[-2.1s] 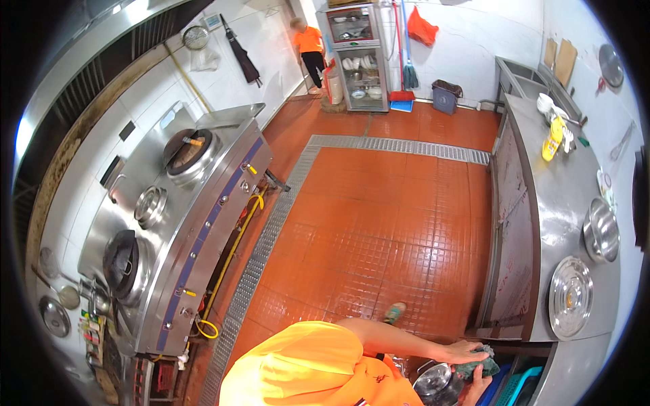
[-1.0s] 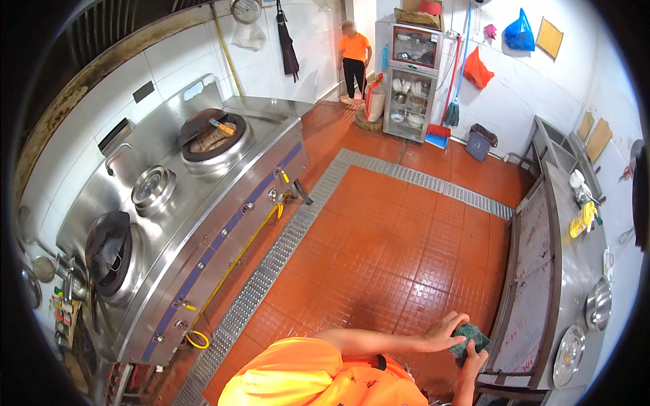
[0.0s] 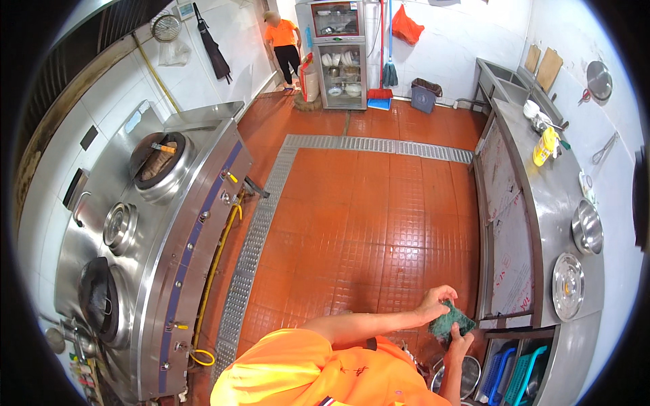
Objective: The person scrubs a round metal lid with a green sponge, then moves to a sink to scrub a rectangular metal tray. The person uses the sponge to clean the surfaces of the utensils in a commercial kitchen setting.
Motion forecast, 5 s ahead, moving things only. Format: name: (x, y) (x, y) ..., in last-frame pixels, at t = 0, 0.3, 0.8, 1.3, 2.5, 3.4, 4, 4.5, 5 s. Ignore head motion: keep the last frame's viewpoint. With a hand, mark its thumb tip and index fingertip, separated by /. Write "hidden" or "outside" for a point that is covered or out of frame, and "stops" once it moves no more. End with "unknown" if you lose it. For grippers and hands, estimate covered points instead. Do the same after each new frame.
green scouring sponge with steel wool: (451, 322) (448, 317) (452, 314) (455, 318) (443, 305) (429, 298) (425, 293) (466, 335) outside
left hand: (449, 309)/(455, 298) (443, 302)/(444, 291) (439, 309)/(445, 292) (443, 315)/(447, 300) (443, 289)/(447, 297) (430, 273)/(427, 286) (427, 268)/(426, 279) (394, 272)/(394, 275) (424, 301)/(424, 305)
right hand: (455, 325)/(454, 324) (453, 320)/(452, 319) (455, 316)/(454, 315) (459, 320)/(457, 318) (448, 306)/(447, 303) (432, 295)/(428, 296) (422, 293)/(421, 290) (467, 337)/(467, 336) outside

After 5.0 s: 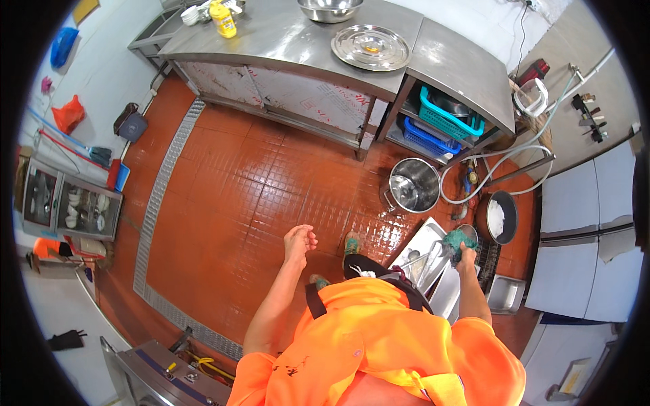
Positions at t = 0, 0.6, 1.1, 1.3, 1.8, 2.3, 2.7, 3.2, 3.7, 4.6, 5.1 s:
green scouring sponge with steel wool: (459, 243) (437, 183) (382, 102) (393, 91) (436, 126) (442, 114) (438, 77) (346, 21) (289, 40) (128, 241) (113, 259)
large round metal lid: (371, 49) (371, 49) (371, 49) (371, 49) (371, 49) (369, 55) (368, 57) (364, 30) (320, 43) (135, 258) (104, 293)
left hand: (306, 228)/(310, 229) (324, 186)/(328, 187) (295, 160)/(297, 162) (284, 142)/(287, 143) (314, 81)/(315, 81) (326, 65)/(326, 67) (332, 71)/(330, 69) (332, 57)/(331, 50) (299, 77)/(299, 69) (181, 277)/(171, 276) (147, 312)/(140, 312)
right hand: (462, 242)/(461, 242) (442, 183)/(442, 183) (385, 101)/(382, 102) (398, 90)/(397, 91) (440, 124)/(440, 126) (447, 112)/(446, 113) (442, 74)/(440, 75) (355, 18)/(356, 11) (289, 42)/(291, 35) (126, 241)/(114, 236) (105, 263)/(104, 258)

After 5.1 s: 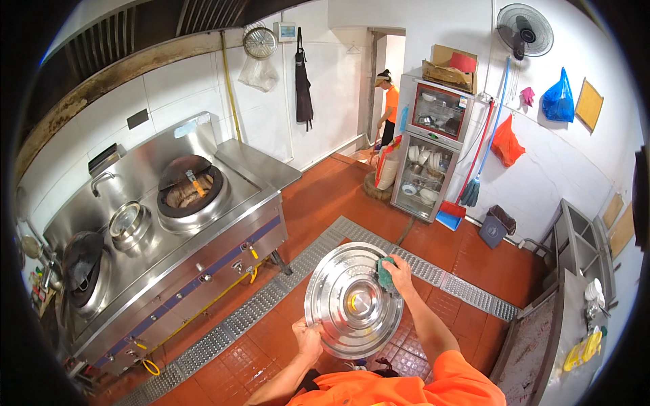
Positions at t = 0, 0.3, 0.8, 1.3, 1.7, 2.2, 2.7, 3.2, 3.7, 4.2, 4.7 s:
green scouring sponge with steel wool: (386, 274) (370, 249) (313, 217) (378, 238) (380, 219) (320, 225) (356, 223) (365, 235) (320, 238) (359, 223) (353, 227)
large round metal lid: (354, 300) (344, 270) (325, 230) (323, 209) (341, 225) (338, 232) (330, 237) (336, 245) (347, 254) (340, 245) (346, 257)
left hand: (321, 329)/(321, 322) (306, 289)/(310, 283) (303, 247)/(298, 244) (301, 246)/(303, 240) (316, 245)/(322, 242) (314, 251)/(319, 244) (307, 259)/(310, 252) (312, 266)/(316, 259) (320, 272)/(325, 257) (315, 265)/(317, 260) (316, 280)/(316, 280)
right hand: (384, 263)/(388, 257) (366, 238)/(374, 233) (311, 216)/(310, 204) (385, 227)/(384, 232) (379, 206)/(386, 208) (319, 214)/(318, 201) (363, 211)/(369, 205) (358, 237)/(365, 228) (318, 246)/(315, 228) (358, 227)/(363, 213) (352, 227)/(355, 211)

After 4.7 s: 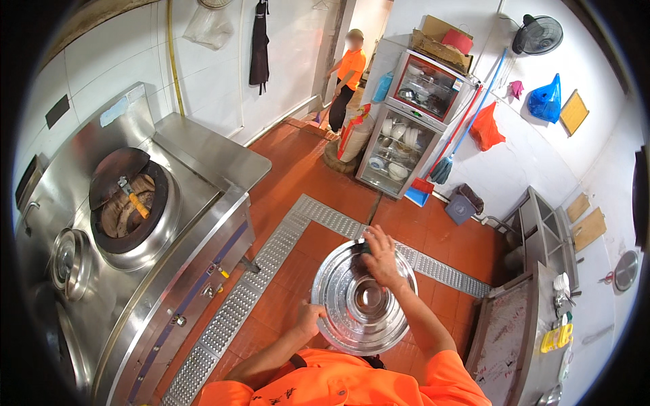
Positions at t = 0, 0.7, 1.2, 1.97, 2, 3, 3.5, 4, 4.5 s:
green scouring sponge with steel wool: (366, 256) (386, 259) (408, 283) (363, 253) (334, 274) (398, 247) (376, 237) (367, 242) (407, 259)
large round metal lid: (365, 296) (353, 283) (368, 285) (382, 291) (376, 288) (368, 277) (372, 285) (372, 290) (357, 282)
left hand: (324, 319)/(324, 319) (318, 306)/(319, 307) (331, 312)/(334, 306) (338, 299)/(338, 281) (336, 298)/(336, 279) (320, 296)/(324, 285) (322, 303)/(321, 300) (327, 301)/(326, 299) (309, 295)/(317, 276)
right hand: (364, 255)/(366, 233) (384, 258)/(395, 237) (410, 276)/(413, 272) (351, 267)/(351, 241) (332, 275)/(327, 248) (393, 251)/(409, 231) (372, 241)/(386, 220) (362, 241)/(375, 230) (401, 257)/(416, 250)

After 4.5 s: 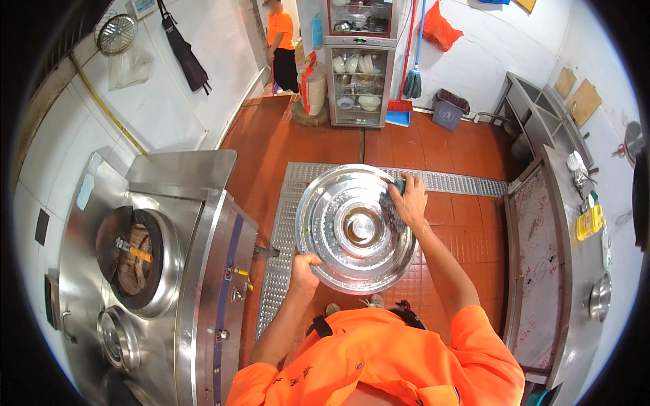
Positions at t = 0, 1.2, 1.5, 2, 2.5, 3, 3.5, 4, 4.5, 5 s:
green scouring sponge with steel wool: (399, 187) (427, 219) (429, 216) (444, 223) (431, 224) (429, 225) (357, 205) (417, 201) (374, 204) (434, 190)
large round metal lid: (357, 228) (376, 220) (380, 219) (399, 215) (382, 225) (386, 237) (397, 245) (376, 231) (396, 230) (388, 222)
left hand: (315, 261)/(317, 238) (321, 224)/(319, 220) (323, 223)/(321, 219) (282, 286)/(282, 283) (330, 235)/(335, 229) (350, 246)/(343, 244) (362, 249)/(364, 248) (336, 250)/(338, 243) (343, 227)/(352, 219) (327, 244)/(335, 230)
right hand: (392, 187)/(406, 174) (432, 196)/(434, 201) (433, 195)/(436, 196) (450, 202)/(450, 206) (433, 203)/(435, 207) (446, 205)/(444, 213) (354, 189)/(359, 184) (430, 181)/(429, 189) (364, 178)/(378, 176) (442, 167)/(443, 174)

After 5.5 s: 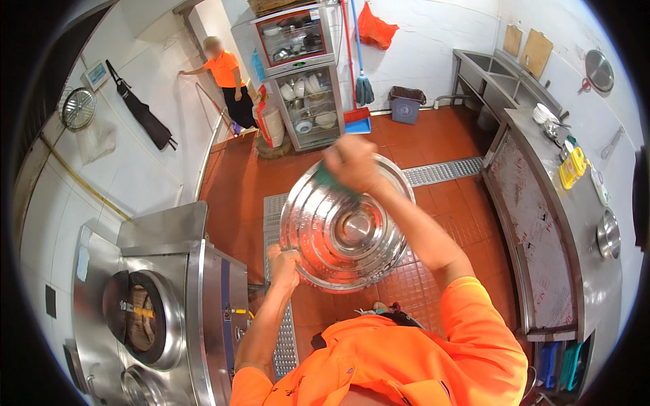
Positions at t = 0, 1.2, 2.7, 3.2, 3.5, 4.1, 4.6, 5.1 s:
green scouring sponge with steel wool: (332, 178) (350, 193) (331, 197) (376, 186) (313, 206) (415, 225) (535, 266) (553, 324)
large round metal lid: (348, 224) (346, 241) (352, 236) (338, 235) (341, 248) (355, 258) (484, 303) (518, 317)
left hand: (299, 258)/(298, 247) (302, 262)/(304, 247) (313, 274)/(310, 265) (300, 271)/(292, 264) (300, 275)/(294, 270) (298, 288)/(300, 278) (427, 309)/(444, 294) (468, 319)/(485, 306)
right hand: (330, 154)/(339, 153) (347, 168)/(356, 174) (341, 208)/(339, 189) (376, 190)/(383, 178) (329, 211)/(310, 184) (415, 233)/(417, 206) (533, 271)/(546, 251) (551, 325)/(559, 313)

